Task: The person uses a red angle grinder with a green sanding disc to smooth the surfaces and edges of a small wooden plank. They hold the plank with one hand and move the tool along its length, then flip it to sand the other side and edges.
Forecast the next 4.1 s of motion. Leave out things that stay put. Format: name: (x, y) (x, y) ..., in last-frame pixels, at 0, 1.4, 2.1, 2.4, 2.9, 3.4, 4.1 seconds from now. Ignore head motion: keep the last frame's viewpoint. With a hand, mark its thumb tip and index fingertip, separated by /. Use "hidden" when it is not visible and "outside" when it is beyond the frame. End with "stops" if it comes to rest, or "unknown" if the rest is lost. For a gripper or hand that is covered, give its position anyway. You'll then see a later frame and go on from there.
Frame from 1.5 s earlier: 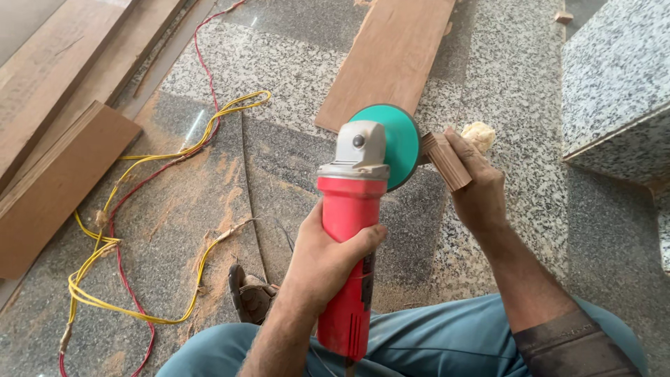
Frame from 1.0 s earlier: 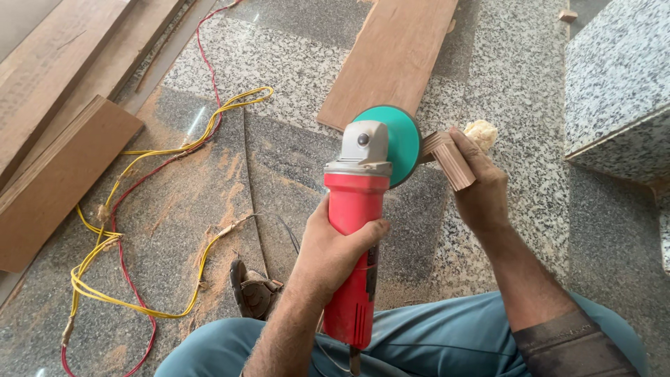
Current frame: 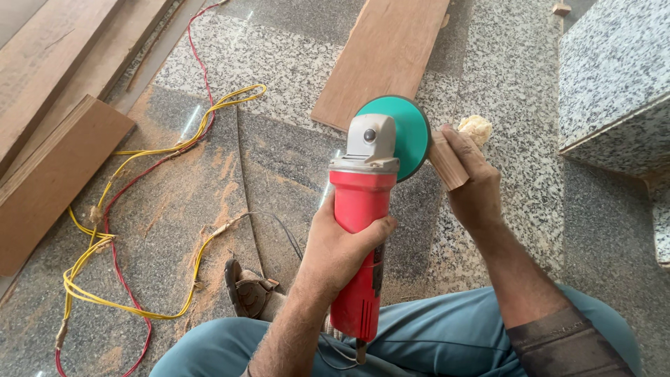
red angle grinder with green disc: (362, 205) (355, 206) (340, 208) (345, 209) (395, 228) (384, 222) (380, 218)
small L-shaped wooden plank: (446, 158) (459, 146) (459, 146) (463, 148) (475, 149) (466, 158) (457, 162)
left hand: (390, 225)/(371, 195) (383, 225)/(365, 197) (370, 227)/(354, 209) (372, 230)/(358, 212) (421, 254)/(401, 221) (414, 247)/(394, 219) (409, 239)/(390, 213)
right hand: (441, 153)/(449, 127) (452, 150)/(469, 118) (436, 171)/(478, 119) (436, 171)/(477, 125) (441, 163)/(459, 133) (440, 169)/(456, 140) (433, 171)/(454, 138)

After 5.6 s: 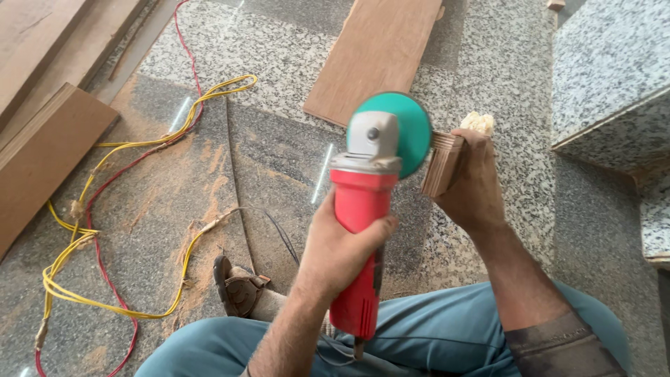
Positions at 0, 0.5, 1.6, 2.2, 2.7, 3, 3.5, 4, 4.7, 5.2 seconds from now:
red angle grinder with green disc: (362, 203) (353, 204) (358, 208) (365, 215) (379, 222) (366, 216) (350, 206) (364, 204) (362, 198) (381, 218)
small L-shaped wooden plank: (441, 158) (444, 157) (447, 154) (447, 156) (462, 146) (451, 156) (452, 153) (444, 159) (436, 162) hidden
left hand: (392, 223)/(371, 197) (382, 224)/(364, 201) (385, 229)/(368, 207) (397, 237)/(378, 212) (405, 246)/(385, 214) (397, 237)/(378, 209) (381, 222)/(364, 200) (391, 226)/(371, 200) (390, 215)/(373, 193) (406, 242)/(385, 210)
right hand: (423, 175)/(452, 133) (431, 174)/(456, 131) (432, 168)/(461, 131) (421, 172)/(458, 132) (425, 169)/(455, 129) (424, 169)/(455, 127) (439, 168)/(461, 131) (430, 176)/(454, 133) (425, 177)/(449, 134) (421, 178)/(448, 137)

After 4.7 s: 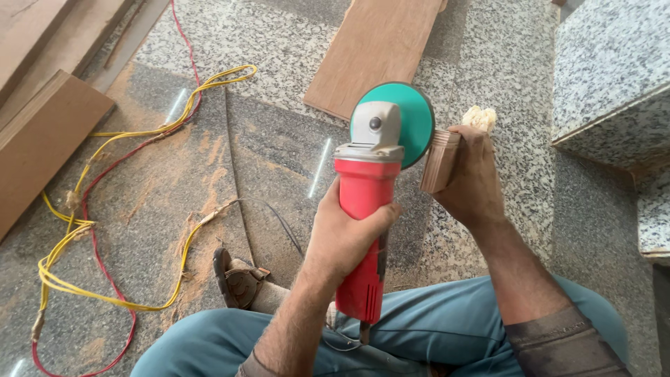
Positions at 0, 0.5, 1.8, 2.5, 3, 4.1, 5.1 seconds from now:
red angle grinder with green disc: (366, 191) (385, 211) (387, 218) (374, 212) (374, 210) (375, 212) (302, 183)
small L-shaped wooden plank: (440, 157) hidden (471, 137) (462, 150) (462, 150) (475, 142) (418, 178)
left hand: (395, 208)/(377, 185) (411, 235)/(390, 203) (413, 245)/(394, 211) (404, 238)/(384, 204) (403, 236)/(384, 205) (403, 238)/(383, 208) (332, 198)/(317, 186)
right hand: (428, 172)/(454, 128) (424, 173)/(453, 131) (435, 168)/(461, 129) (429, 165)/(469, 125) (431, 164)/(471, 128) (436, 160)/(486, 123) (384, 204)/(382, 159)

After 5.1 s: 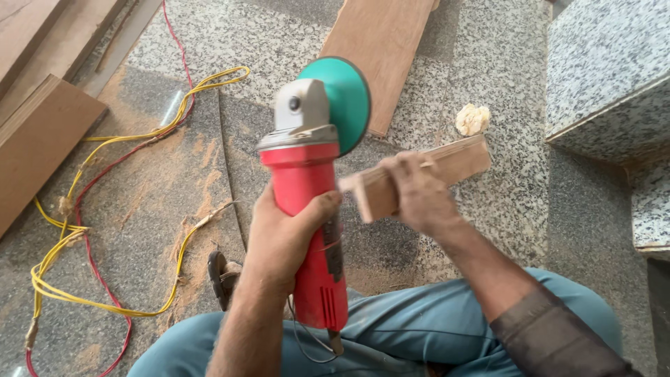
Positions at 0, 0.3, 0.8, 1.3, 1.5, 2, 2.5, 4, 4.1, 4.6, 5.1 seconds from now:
red angle grinder with green disc: (305, 185) (291, 184) (296, 187) (289, 187) (288, 185) (282, 185) (278, 188) (315, 193) (320, 192) (334, 200) (377, 214)
small L-shaped wooden plank: (421, 177) (419, 192) (421, 205) (413, 198) (411, 202) (447, 198) (462, 213) (454, 149) (448, 155) (478, 134) (482, 140)
left hand: (335, 200)/(320, 188) (322, 196)/(308, 186) (326, 199)/(313, 189) (321, 198)/(305, 185) (320, 198)/(306, 186) (314, 196)/(300, 184) (310, 197)/(298, 188) (346, 206)/(330, 185) (351, 207)/(333, 184) (364, 218)/(349, 196) (405, 240)/(387, 208)
right hand: (387, 203)/(384, 159) (387, 247)/(365, 201) (450, 153)/(499, 163) (412, 176)/(417, 138) (399, 170)/(440, 140) (431, 191)/(442, 137) (460, 219)/(435, 172) (470, 159)/(467, 123) (465, 162)/(461, 128) (490, 141)/(496, 115) (459, 147)/(477, 126)

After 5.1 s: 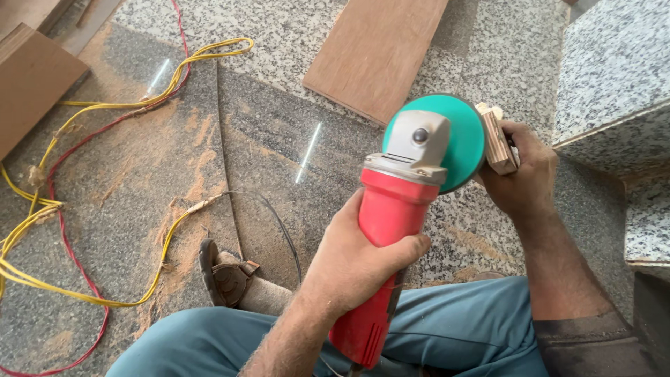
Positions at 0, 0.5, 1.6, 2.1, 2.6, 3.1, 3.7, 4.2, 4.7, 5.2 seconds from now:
red angle grinder with green disc: (393, 213) (389, 212) (392, 212) (394, 212) (378, 208) (375, 201) (391, 204) (373, 189) (394, 208) (389, 205)
small L-shaped wooden plank: (495, 142) (484, 163) (490, 161) (492, 163) (486, 146) (478, 154) (492, 161) (466, 161) (496, 159) (495, 142)
left hand: (425, 243)/(401, 206) (418, 237)/(401, 207) (418, 237)/(404, 210) (418, 239)/(406, 214) (406, 237)/(391, 209) (406, 224)/(392, 199) (417, 232)/(403, 203) (401, 209)/(389, 190) (418, 238)/(404, 207) (415, 238)/(399, 208)
right hand: (470, 147)/(491, 127) (455, 157)/(475, 140) (459, 153)/(479, 134) (460, 153)/(478, 137) (458, 157)/(487, 131) (454, 160)/(479, 138) (461, 152)/(483, 139) (450, 161)/(466, 141) (463, 150)/(480, 135) (468, 149)/(493, 129)

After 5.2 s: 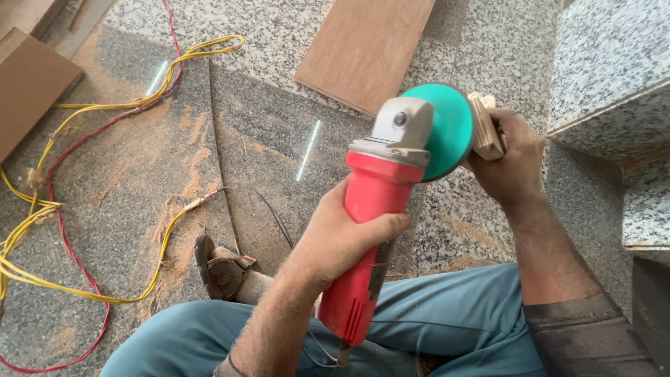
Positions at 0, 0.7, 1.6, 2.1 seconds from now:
red angle grinder with green disc: (377, 194) (383, 204) (385, 205) (384, 186)
small L-shaped wooden plank: (484, 129) (490, 147) (494, 125) (486, 144)
left hand: (402, 224)/(388, 196) (408, 235)/(396, 200) (408, 240)/(394, 203) (410, 215)/(396, 187)
right hand: (457, 137)/(481, 116) (462, 129)/(475, 120) (471, 127)/(491, 113) (454, 137)/(474, 122)

